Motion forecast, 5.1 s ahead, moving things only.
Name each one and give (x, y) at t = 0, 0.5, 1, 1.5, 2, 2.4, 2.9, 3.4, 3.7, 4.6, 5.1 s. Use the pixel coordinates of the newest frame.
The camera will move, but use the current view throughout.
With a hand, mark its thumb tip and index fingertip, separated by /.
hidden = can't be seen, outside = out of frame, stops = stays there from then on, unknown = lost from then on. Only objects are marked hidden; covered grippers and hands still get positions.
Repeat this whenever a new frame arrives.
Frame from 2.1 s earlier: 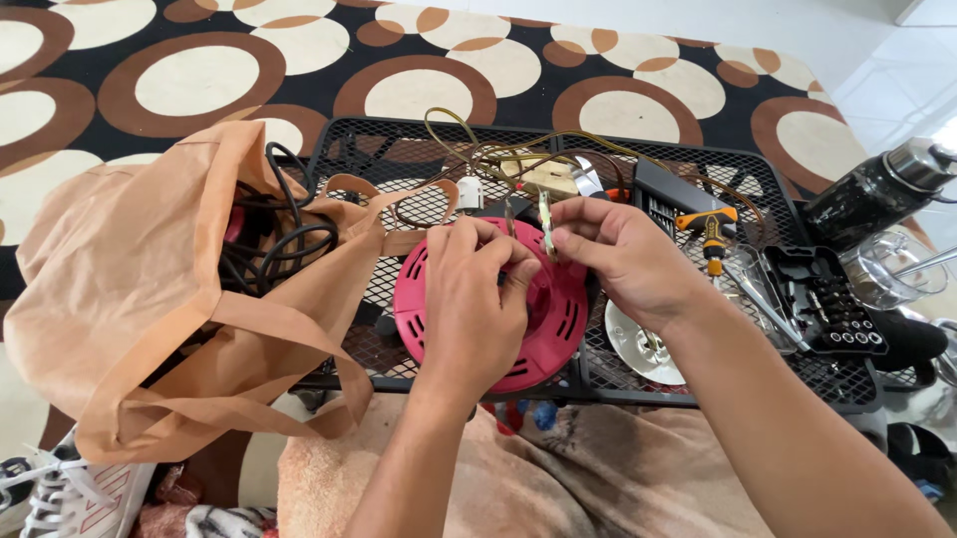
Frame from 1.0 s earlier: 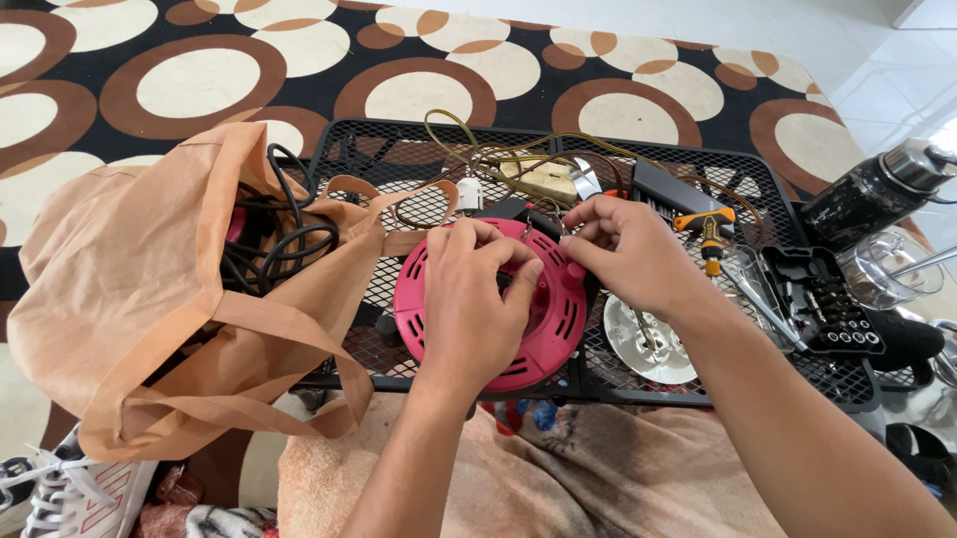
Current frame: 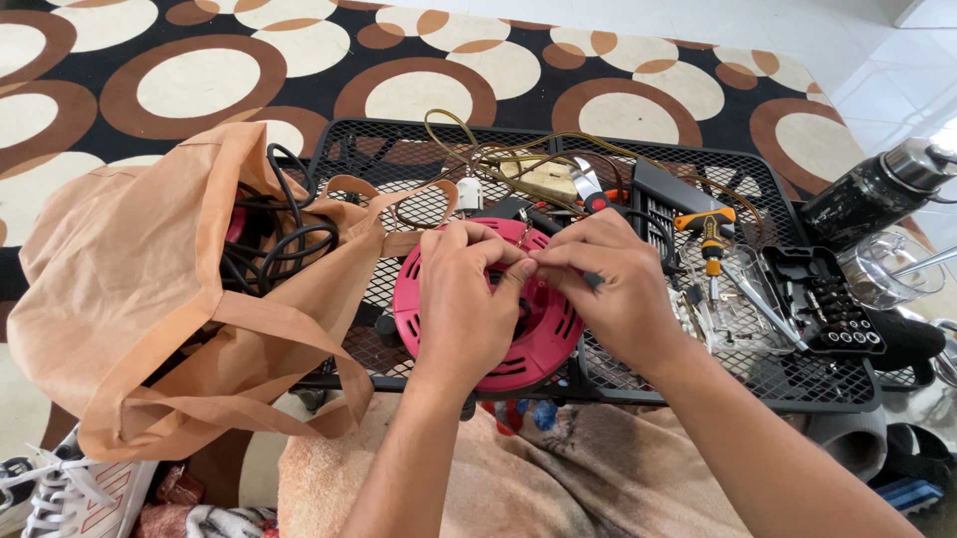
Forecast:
pink cable reel: (489, 305) (489, 305) (494, 303) (489, 305) (489, 305) (501, 304) (497, 305) (518, 299) (522, 297) (514, 300) (503, 302)
brass contact strip: (526, 235) (528, 233) (533, 227) (529, 233) (528, 233) (538, 232) (538, 232) (557, 225) (557, 226) (558, 226) (543, 217)
left hand: (532, 264)/(523, 259) (528, 267)/(523, 254) (537, 259)/(530, 251) (531, 266)/(523, 256) (531, 265)/(522, 259) (543, 261)/(537, 254) (542, 264)/(535, 257) (564, 257)/(559, 254) (564, 256)/(559, 253) (553, 256)/(546, 252) (548, 258)/(539, 252)
right hand: (542, 273)/(538, 255) (545, 254)/(548, 247) (558, 245)/(559, 237) (543, 267)/(536, 251) (571, 208)/(574, 234) (554, 272)/(543, 245) (582, 205)/(570, 234) (599, 237)/(597, 244) (609, 226)/(604, 214) (567, 195)/(566, 196) (575, 185)/(588, 195)

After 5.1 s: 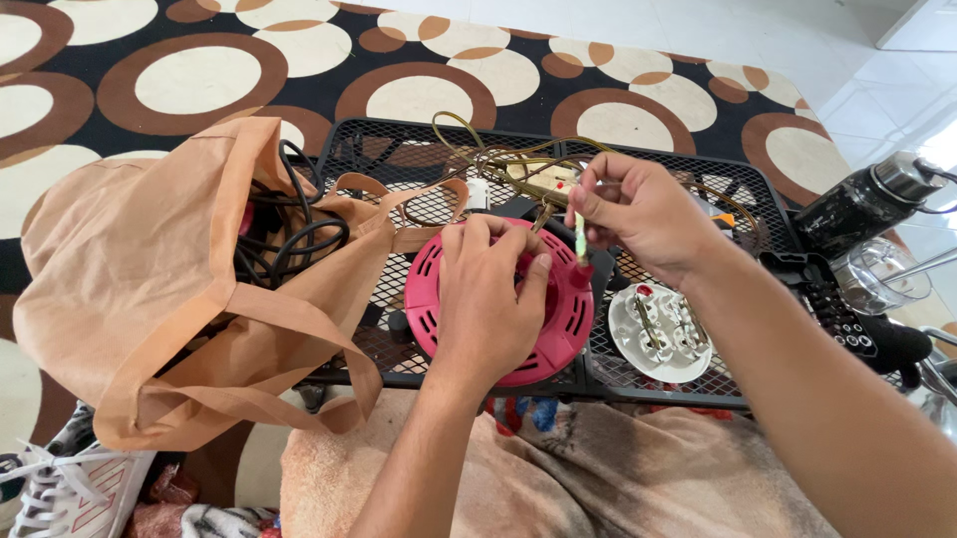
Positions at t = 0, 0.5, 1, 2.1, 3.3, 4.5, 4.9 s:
brass contact strip: (580, 236) (576, 242) (573, 239) (571, 242) (568, 245) stops
left hand: (546, 261)/(537, 254) (560, 271)/(552, 265) (561, 276)/(552, 269) (560, 281)/(552, 276) (559, 280)/(551, 272) (552, 282)/(547, 268) (544, 278)/(542, 271)
right hand: (574, 188)/(586, 198) (580, 203)/(586, 199) (578, 204)/(586, 198) (574, 209)/(581, 201) (570, 214)/(579, 203) stops

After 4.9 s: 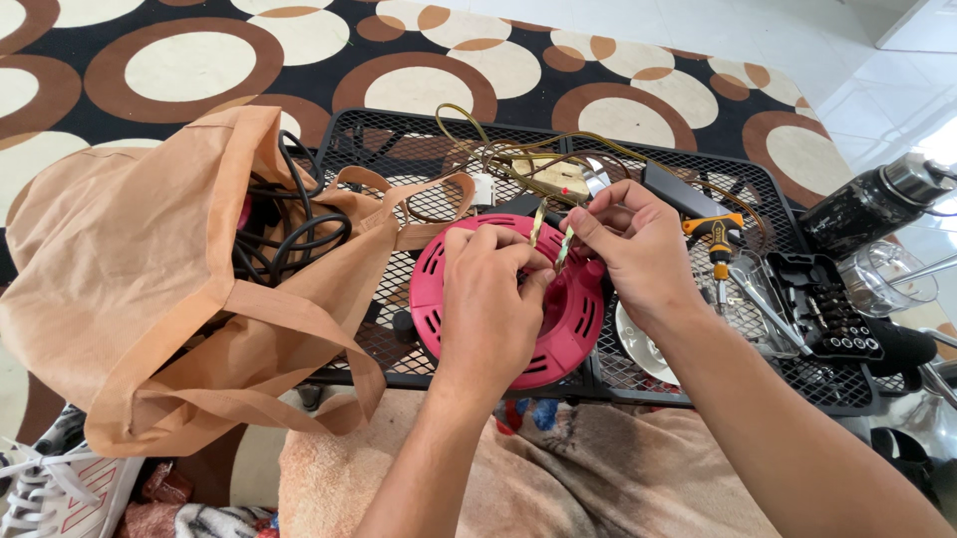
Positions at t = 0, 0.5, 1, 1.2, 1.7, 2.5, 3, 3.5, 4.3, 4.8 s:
right hand: (574, 214)/(590, 212) (575, 214)/(589, 214) (575, 214)/(589, 215) (574, 214)/(589, 214) (577, 215)/(590, 214) (574, 216)/(589, 220) (571, 216)/(590, 225) (566, 219)/(590, 228) (567, 221)/(596, 229) (562, 225)/(589, 233)

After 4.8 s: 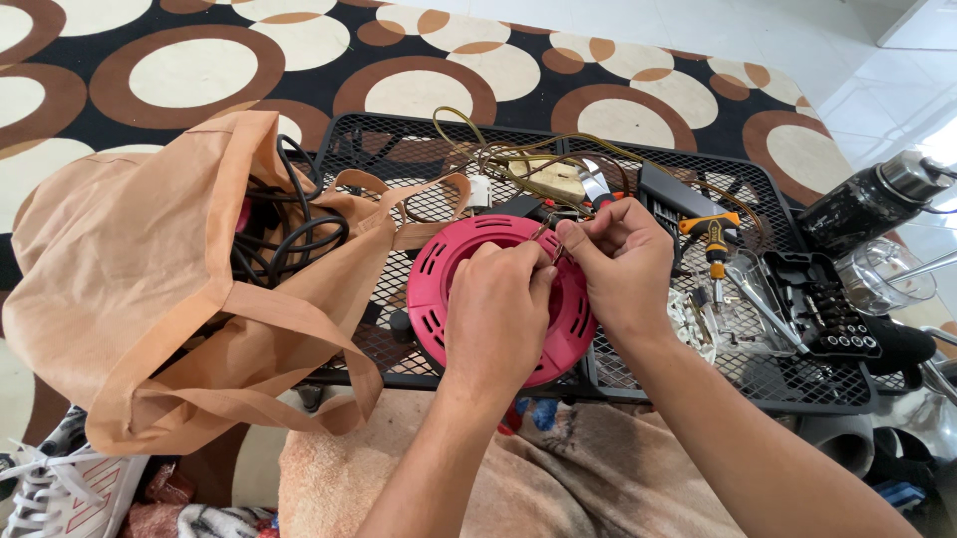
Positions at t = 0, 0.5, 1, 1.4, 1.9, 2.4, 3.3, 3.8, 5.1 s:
pink cable reel: (501, 302) (501, 302) (481, 305) (426, 310) (426, 292) (454, 291) (453, 291) (431, 295) (488, 288)
brass contact strip: (558, 253) (559, 254) (512, 253) (474, 253) (469, 239) (494, 239) hidden hidden hidden
brass contact strip: (538, 233) (541, 230) hidden hidden hidden (489, 223) hidden hidden hidden
left hand: (553, 266)/(543, 271) (542, 268)/(538, 270) (522, 270)/(513, 273) (453, 270)/(447, 274) (446, 253)/(446, 256) (467, 242)/(466, 248) (461, 240)/(457, 254) (442, 239)/(438, 250) (508, 253)/(503, 253)
right hand: (564, 224)/(591, 232) (566, 229)/(593, 233) (535, 241)/(562, 231) (472, 256)/(506, 234) (473, 236)/(503, 214) (513, 225)/(536, 206) (480, 279)/(478, 255) (464, 278)/(457, 257) (522, 271)/(527, 261)

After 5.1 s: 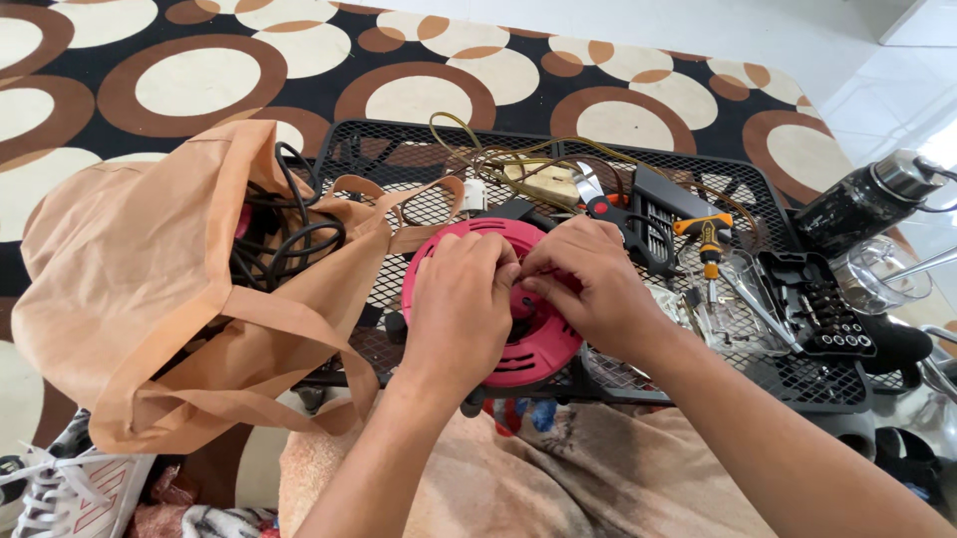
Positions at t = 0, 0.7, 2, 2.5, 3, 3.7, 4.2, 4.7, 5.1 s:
pink cable reel: (495, 303) (475, 306) (470, 308) (476, 307) (481, 305) stops
left hand: (513, 268)/(508, 269) (496, 263)/(486, 266) (479, 284)/(493, 258) (494, 297)/(503, 263) (501, 302)/(512, 262) (507, 302)/(507, 273) (495, 296)/(499, 243) (503, 288)/(497, 261) (524, 315)/(517, 304)
right hand: (528, 286)/(533, 276) (512, 287)/(515, 275) (508, 294)/(499, 279) (517, 298)/(505, 282) (522, 294)/(515, 280) (520, 286)/(512, 273) (518, 284)/(512, 262) (529, 281)/(522, 266) (525, 280)/(529, 267)

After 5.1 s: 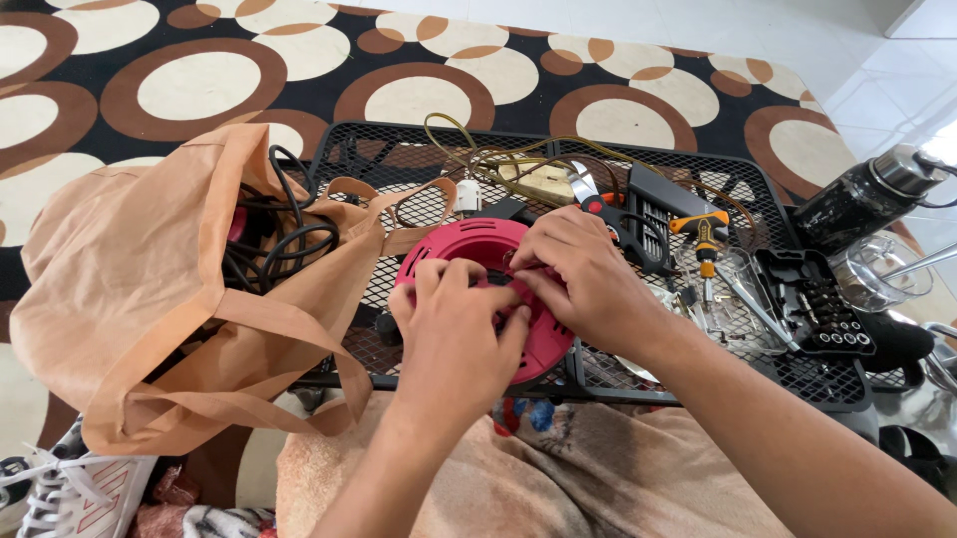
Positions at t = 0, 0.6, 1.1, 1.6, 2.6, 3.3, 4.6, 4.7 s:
pink cable reel: (486, 305) (476, 305) (465, 308) (461, 309) (486, 303) (490, 303) (468, 305) (468, 305)
left hand: (524, 316)/(517, 304) (521, 321)/(494, 292) (510, 326)/(478, 287) (504, 328)/(475, 296) (528, 318)/(510, 292) (537, 288)/(520, 280) (486, 292)/(491, 279) (485, 293)/(492, 278)
right hand: (524, 280)/(528, 267) (507, 291)/(513, 278) (495, 295)/(500, 284) (489, 302)/(487, 291) (519, 275)/(522, 265) (524, 269)/(527, 263) (525, 282)/(513, 261) (527, 282)/(516, 264)

